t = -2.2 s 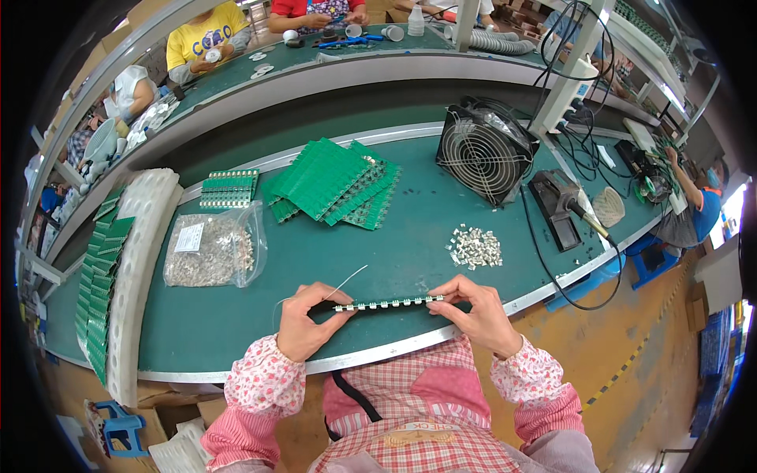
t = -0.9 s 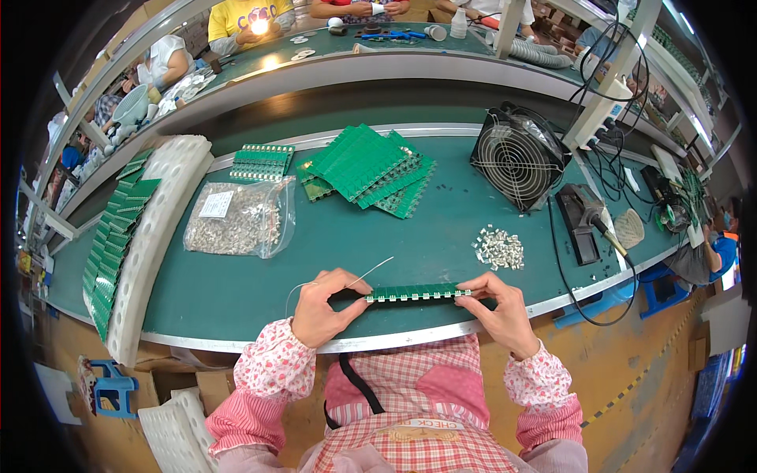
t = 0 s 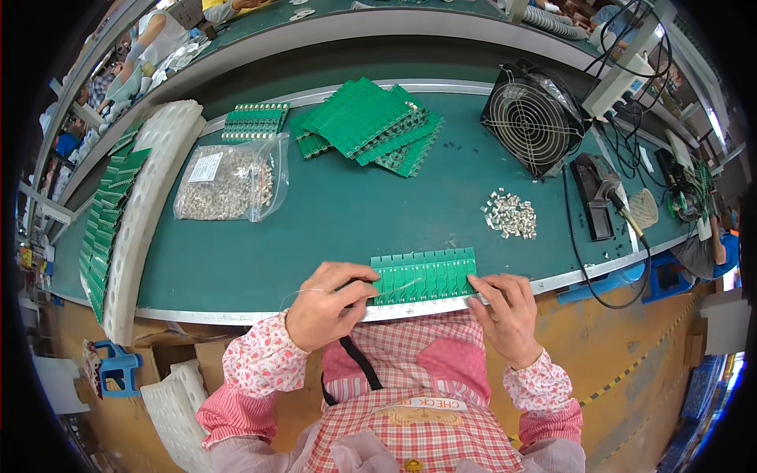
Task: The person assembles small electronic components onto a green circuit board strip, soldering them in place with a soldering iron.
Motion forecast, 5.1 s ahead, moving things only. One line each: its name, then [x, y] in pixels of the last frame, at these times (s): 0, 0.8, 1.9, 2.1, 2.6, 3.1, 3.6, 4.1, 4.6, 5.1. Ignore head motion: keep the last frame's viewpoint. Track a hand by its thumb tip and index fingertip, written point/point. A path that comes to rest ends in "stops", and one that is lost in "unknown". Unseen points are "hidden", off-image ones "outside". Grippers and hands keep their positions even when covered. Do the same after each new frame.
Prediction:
soldering iron: [621, 207] [621, 207] [605, 289] [567, 306] [549, 304] [547, 309] [544, 306] [540, 306] [544, 310] [530, 312]
thin solder wire: [367, 294] [361, 291] [392, 299] [390, 299] [391, 301] [392, 301] [384, 294] stops
left hand: [362, 299]/[371, 292] [369, 303]/[373, 294] [443, 320]/[431, 317] stops
right hand: [475, 300]/[476, 279] [564, 265]/[578, 245] [605, 304]/[600, 293] [541, 324]/[551, 316] [530, 317]/[537, 313] [528, 323]/[536, 317] [527, 320]/[535, 316] [522, 318]/[530, 315] [525, 320]/[534, 316] [510, 322]/[519, 318]

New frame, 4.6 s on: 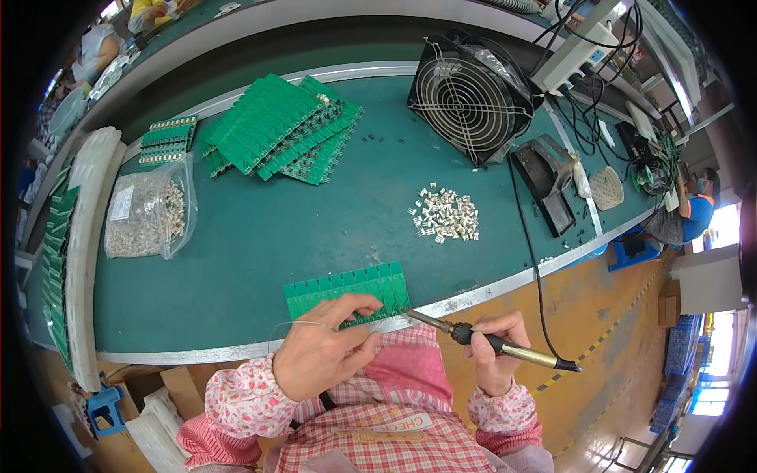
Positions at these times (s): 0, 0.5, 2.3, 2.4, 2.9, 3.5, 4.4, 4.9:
soldering iron: [486, 341] [469, 343] [455, 350] [462, 349] [442, 349] [439, 351] [428, 352] [426, 360]
thin solder wire: [310, 323] [308, 322] [303, 336] [297, 340] [296, 335] [297, 334] [288, 339] [290, 339]
left hand: [375, 343]/[362, 344] [375, 343]/[361, 344] [359, 346]/[346, 348] [354, 351]/[340, 352] [353, 348]/[340, 348] [352, 345]/[340, 346] [341, 347]/[332, 346] [342, 345]/[333, 346]
right hand: [472, 334]/[482, 328] [454, 337]/[465, 330] [445, 343]/[458, 337] [457, 340]/[469, 331] [440, 343]/[451, 334] [436, 344]/[449, 337] [428, 344]/[441, 336] [424, 353]/[437, 345]

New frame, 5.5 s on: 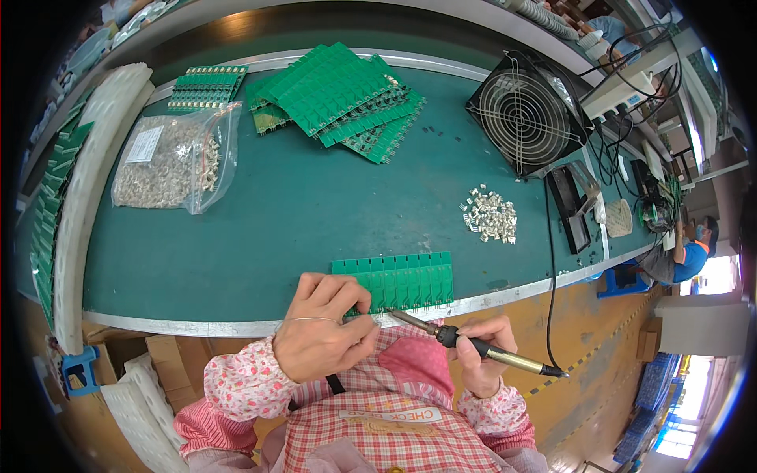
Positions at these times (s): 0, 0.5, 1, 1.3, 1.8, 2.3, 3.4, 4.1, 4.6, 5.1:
soldering iron: [471, 343] [469, 345] [478, 343] [468, 344] [460, 345] [473, 343] [448, 350] [399, 357] [464, 308] [461, 352]
thin solder wire: [315, 319] [317, 318] [304, 318] [309, 316] [310, 316] [301, 318] [301, 315] [312, 373] [309, 289] [284, 329]
left hand: [368, 333]/[360, 329] [368, 330]/[360, 329] [353, 329]/[347, 325] [358, 327]/[351, 325] [359, 327]/[353, 323] [349, 331]/[343, 326] [346, 325]/[343, 316] [358, 375]/[348, 370] [337, 310]/[326, 299] [333, 328]/[316, 332]
right hand: [455, 340]/[466, 331] [450, 340]/[464, 333] [463, 338]/[477, 330] [450, 340]/[464, 330] [443, 339]/[456, 331] [459, 338]/[471, 330] [429, 343]/[444, 335] [390, 359]/[377, 347] [431, 316]/[444, 292] [446, 348]/[458, 333]

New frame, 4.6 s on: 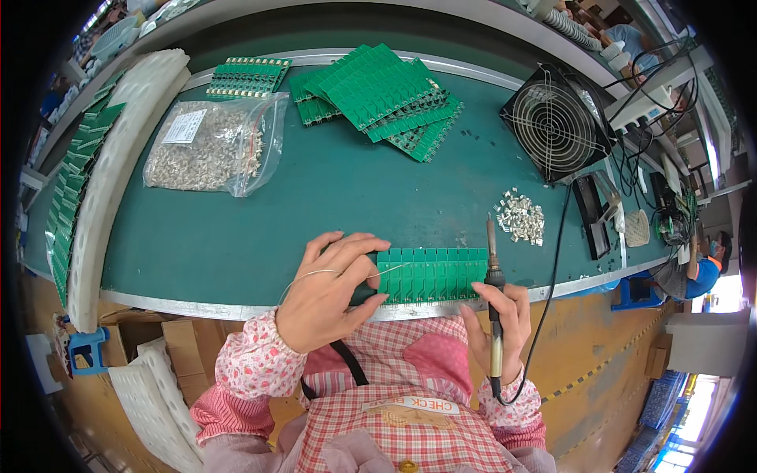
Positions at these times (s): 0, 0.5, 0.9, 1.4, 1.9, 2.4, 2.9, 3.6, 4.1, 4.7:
green circuit board strip: [432, 276] [431, 274] [431, 274] [430, 274] [431, 275] [434, 264] [445, 246] [450, 248] [453, 249] [390, 56]
soldering iron: [494, 302] [492, 342] [470, 347] [465, 347] [517, 326] [508, 283] [515, 262] [514, 267] [511, 268] [602, 286]
thin solder wire: [349, 276] [321, 314] [319, 317] [315, 318] [320, 313] [352, 255] [355, 229] [356, 229] [355, 227] hidden
left hand: [375, 298]/[366, 286] [369, 316]/[353, 318] [364, 323]/[350, 329] [370, 323]/[359, 324] [369, 324]/[354, 328] [359, 272]/[371, 259] [371, 248]/[375, 236] [369, 247]/[375, 235] [372, 249]/[375, 235] [326, 76]/[319, 78]
right hand: [462, 309]/[479, 284] [477, 338]/[489, 324] [459, 343]/[469, 333] [455, 344]/[466, 334] [502, 327]/[510, 313] [489, 286]/[503, 264] [492, 261]/[513, 240] [489, 264]/[512, 247] [488, 264]/[510, 248] [598, 282]/[602, 271]

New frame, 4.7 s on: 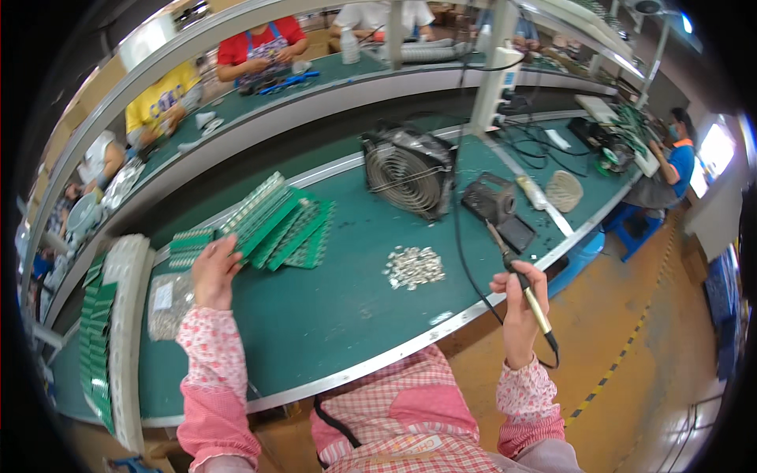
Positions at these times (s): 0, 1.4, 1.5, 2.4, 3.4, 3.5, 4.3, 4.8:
soldering iron: [520, 279] [528, 211] stops
thin solder wire: hidden hidden hidden hidden [303, 265] [301, 271] [296, 276] [294, 279]
green circuit board strip: [189, 253] [194, 247] [195, 246] [240, 282] [316, 309] [316, 315] [312, 323] [309, 327]
left hand: [229, 237]/[230, 237] [184, 264]/[183, 241] [189, 266]/[189, 244] [243, 281]/[241, 265] [322, 301]/[320, 288] [322, 305]/[320, 292] [318, 298]/[319, 297] [319, 300]/[315, 296]
right hand: [514, 278]/[515, 265] [430, 284]/[430, 273] [410, 284]/[409, 274] [394, 277]/[396, 273] [398, 272]/[399, 266] [388, 287]/[388, 280] [384, 296]/[387, 289] [327, 282]/[326, 285]

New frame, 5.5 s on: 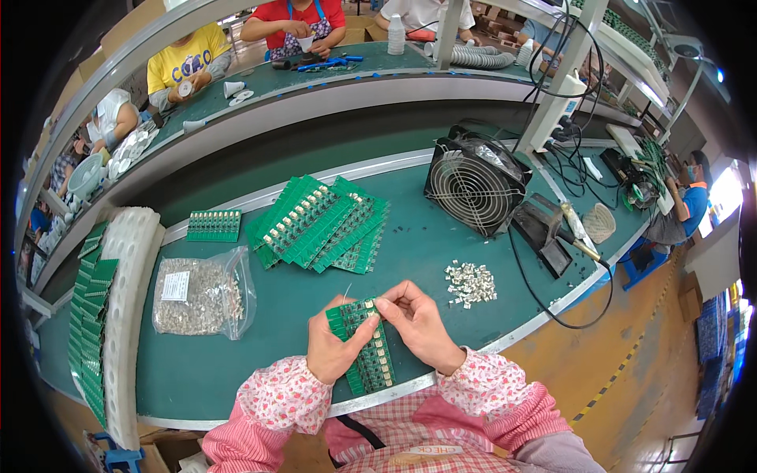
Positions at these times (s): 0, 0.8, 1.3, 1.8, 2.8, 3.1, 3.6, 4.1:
green circuit board strip: [361, 348] [364, 340] [365, 338] [364, 337] [362, 336] [362, 338] [361, 341] [360, 330]
right hand: [381, 302]/[381, 303] [459, 259]/[464, 253] [427, 294]/[429, 293] [407, 302]/[407, 303] [387, 299]/[383, 298] [384, 301]/[382, 302] [381, 306]/[383, 304] [441, 309]/[451, 297]

